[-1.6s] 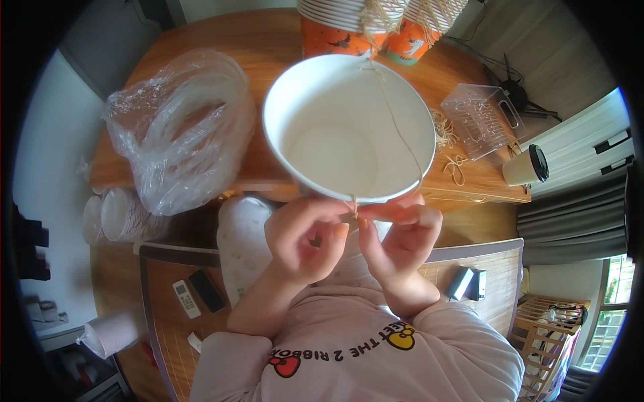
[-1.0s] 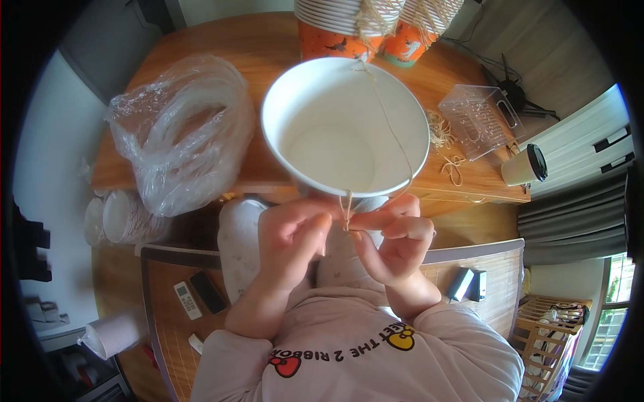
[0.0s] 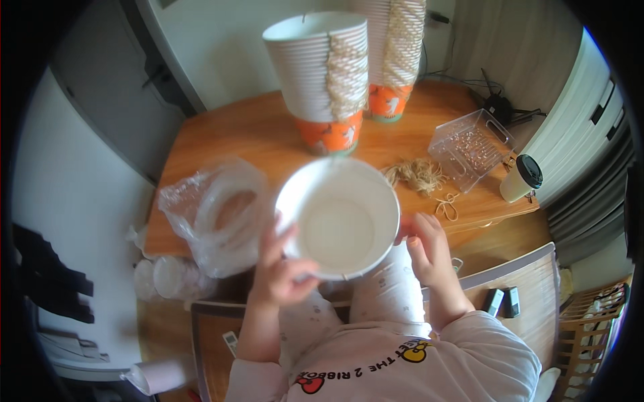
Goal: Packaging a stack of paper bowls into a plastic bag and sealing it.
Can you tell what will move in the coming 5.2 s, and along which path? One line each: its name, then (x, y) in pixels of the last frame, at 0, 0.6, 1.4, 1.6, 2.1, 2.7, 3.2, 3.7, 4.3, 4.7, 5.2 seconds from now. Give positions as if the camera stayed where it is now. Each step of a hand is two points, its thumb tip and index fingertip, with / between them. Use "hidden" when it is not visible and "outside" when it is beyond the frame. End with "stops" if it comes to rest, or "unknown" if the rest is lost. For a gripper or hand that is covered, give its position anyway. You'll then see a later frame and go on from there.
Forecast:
orange paper bowl with twine handle: (337, 217) (332, 263) (366, 159) (337, 212) (267, 301) (246, 290) (169, 184) outside outside outside outside
shorter stack of paper bowls: (324, 85) (324, 85) (324, 85) (324, 85) (320, 83) (297, 86) (301, 90) stops
left hand: (318, 270)/(311, 264) (308, 319)/(301, 321) (281, 246)/(301, 216) (280, 293)/(290, 276) (234, 360)/(234, 349) (203, 341)/(200, 328) (115, 269)/(104, 274) outside outside outside (277, 23)/(254, 7)
right hand: (405, 239)/(398, 224) (364, 198)/(347, 209) (423, 179)/(419, 150) (397, 52)/(390, 44) (334, 26)/(326, 34) (329, 23)/(323, 30) (344, 63)/(339, 70) (382, 40)/outside (386, 38)/(401, 29) (389, 17)/(395, 5) (390, 45)/(384, 30)

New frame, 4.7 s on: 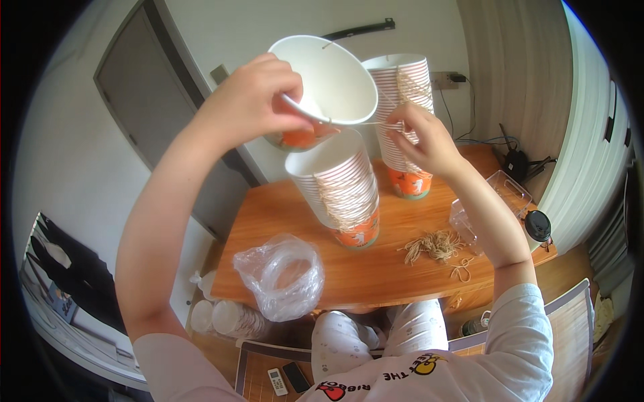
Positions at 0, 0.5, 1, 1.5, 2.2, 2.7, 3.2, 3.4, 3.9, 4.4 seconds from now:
orange paper bowl with twine handle: (320, 90) (330, 121) (326, 142) (323, 146) (327, 150) (329, 150) (328, 149) (331, 150) (330, 148) (309, 119)
shorter stack of paper bowls: (338, 189) (338, 189) (338, 189) (338, 189) (338, 189) (338, 189) (339, 191) (340, 192) (341, 188) (330, 158)
left hand: (301, 124)/(285, 100) (316, 151)/(298, 139) (308, 164)/(302, 163) (300, 167)/(303, 172) (305, 174)/(309, 174) (311, 175)/(308, 179) (290, 156)/(292, 144) (297, 157)/(297, 146) (330, 204)/(313, 176) (336, 211)/(308, 162)
right hand: (393, 134)/(396, 123) (401, 150)/(395, 139) (385, 159)/(381, 145) (384, 170)/(379, 160) (385, 175)/(386, 170) (384, 176)/(385, 172) (345, 168)/(357, 133) (338, 177)/(357, 140) (367, 196)/(383, 157) (354, 215)/(378, 123)

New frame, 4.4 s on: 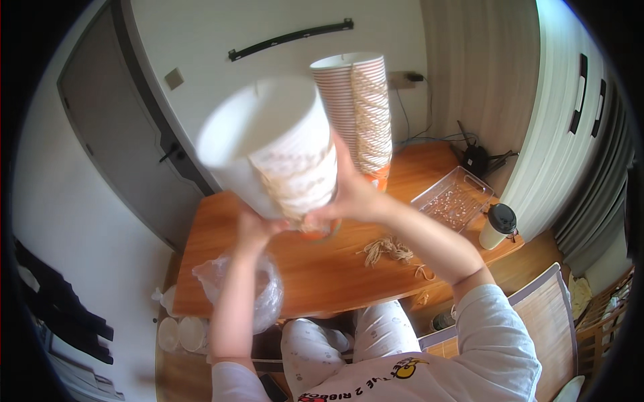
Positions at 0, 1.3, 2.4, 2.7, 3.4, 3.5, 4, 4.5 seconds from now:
shorter stack of paper bowls: (282, 163) (345, 6) (336, 31) (326, 24) (319, 19) (318, 20) (345, 11) (377, 8)
left hand: (291, 219)/(260, 168) (346, 20)/(315, 5) (335, 28)/(296, 32) (339, 30)/(283, 30) (330, 29)/(281, 27) (323, 28)/(278, 30) outside outside
right hand: (310, 222)/(332, 124) (368, 25)/outside (363, 30)/(359, 25) (362, 31)/(352, 26) (368, 26)/(348, 24) (365, 24)/(347, 22) (390, 2)/outside (419, 16)/(402, 20)

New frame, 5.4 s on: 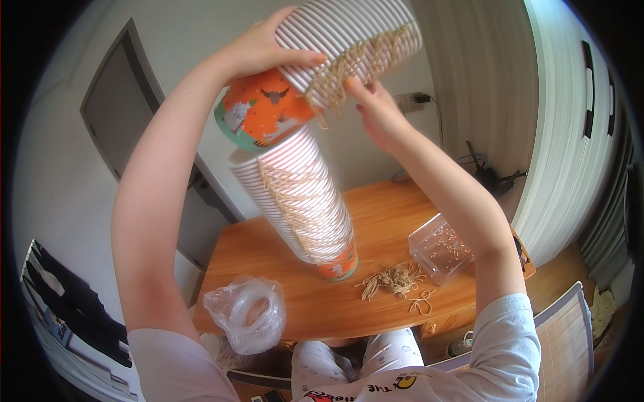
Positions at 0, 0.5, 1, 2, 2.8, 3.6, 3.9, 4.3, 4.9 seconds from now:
shorter stack of paper bowls: (317, 65) (299, 65) (293, 61) (264, 72) (262, 78) (261, 77) (261, 79) stops
left hand: (319, 62)/(294, 13) (291, 71)/(262, 28) (282, 64)/(254, 37) (250, 95)/(231, 85) (240, 102)/(227, 93) (242, 105)/(227, 95) (244, 102)/(228, 93) (243, 109)/(230, 99) (244, 116)/(231, 104)
right hand: (342, 81)/(344, 70) (324, 76)/(327, 64) (321, 66)/(326, 57) (293, 92)/(293, 62) (318, 107)/(310, 54) (317, 60)/(316, 61) (303, 118)/(313, 60) (306, 112)/(311, 64) (322, 107)/(315, 70)

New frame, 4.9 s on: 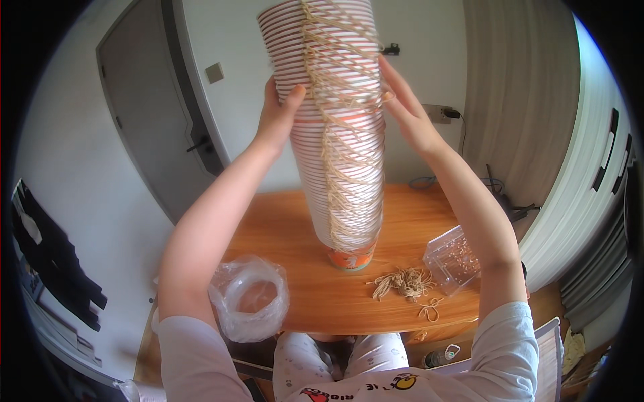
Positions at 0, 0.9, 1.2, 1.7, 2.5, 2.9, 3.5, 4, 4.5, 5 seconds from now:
shorter stack of paper bowls: (323, 58) (324, 58) (332, 60) (342, 66) (312, 76) (301, 73) (298, 71) (288, 77) (302, 76) (352, 75)
taller stack of paper bowls: (342, 191) (342, 191) (344, 174) (351, 180) (329, 198) (314, 204) (317, 187) (307, 204) (321, 199) (351, 192)
left hand: (303, 83)/(286, 73) (261, 73)/(269, 67) (265, 27)/(285, 29) (284, 82)/(312, 81) (310, 223)/(283, 203) (265, 190)/(281, 174) (292, 253)/(309, 244) (299, 256)/(308, 244) (301, 258)/(308, 246) (310, 263)/(312, 253)
right hand: (384, 95)/(381, 60) (408, 62)/(389, 53) (364, 25)/(379, 13) (384, 67)/(387, 51) (362, 163)/(358, 164) (357, 189)/(372, 160) (327, 270)/(350, 244) (270, 141)/(264, 93) (297, 184)/(287, 145) (385, 198)/(375, 184)

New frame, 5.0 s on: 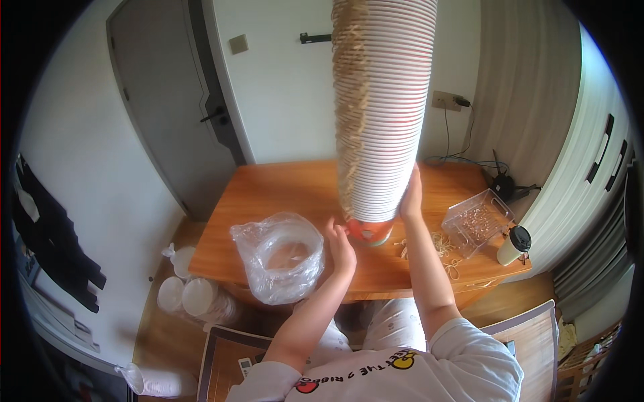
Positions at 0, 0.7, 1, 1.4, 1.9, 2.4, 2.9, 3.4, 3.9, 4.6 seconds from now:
shorter stack of paper bowls: (384, 55) (376, 55) (359, 62) (358, 68) (372, 69) (248, 72) (160, 96) (191, 111) (204, 108) (218, 103)
taller stack of paper bowls: (375, 161) (371, 161) (366, 175) (367, 180) (364, 189) (233, 152) (210, 187) (228, 198) (242, 198) (244, 196)
left hand: (335, 226)/(334, 218) (332, 183)/(345, 177) (334, 232)/(315, 216) (316, 190)/(324, 173) (341, 198)/(309, 162) (182, 148)/(180, 128) (186, 209)/(188, 188) (212, 218)/(202, 199) (216, 223)/(206, 204) (250, 260)/(250, 259)
right hand: (410, 166)/(399, 154) (397, 186)/(409, 168) (420, 178)/(404, 173) (419, 185)/(408, 169) (428, 175)/(412, 156) (286, 100)/(276, 86) (245, 167)/(251, 141) (270, 184)/(272, 162) (284, 191)/(281, 170) (304, 219)/(296, 223)

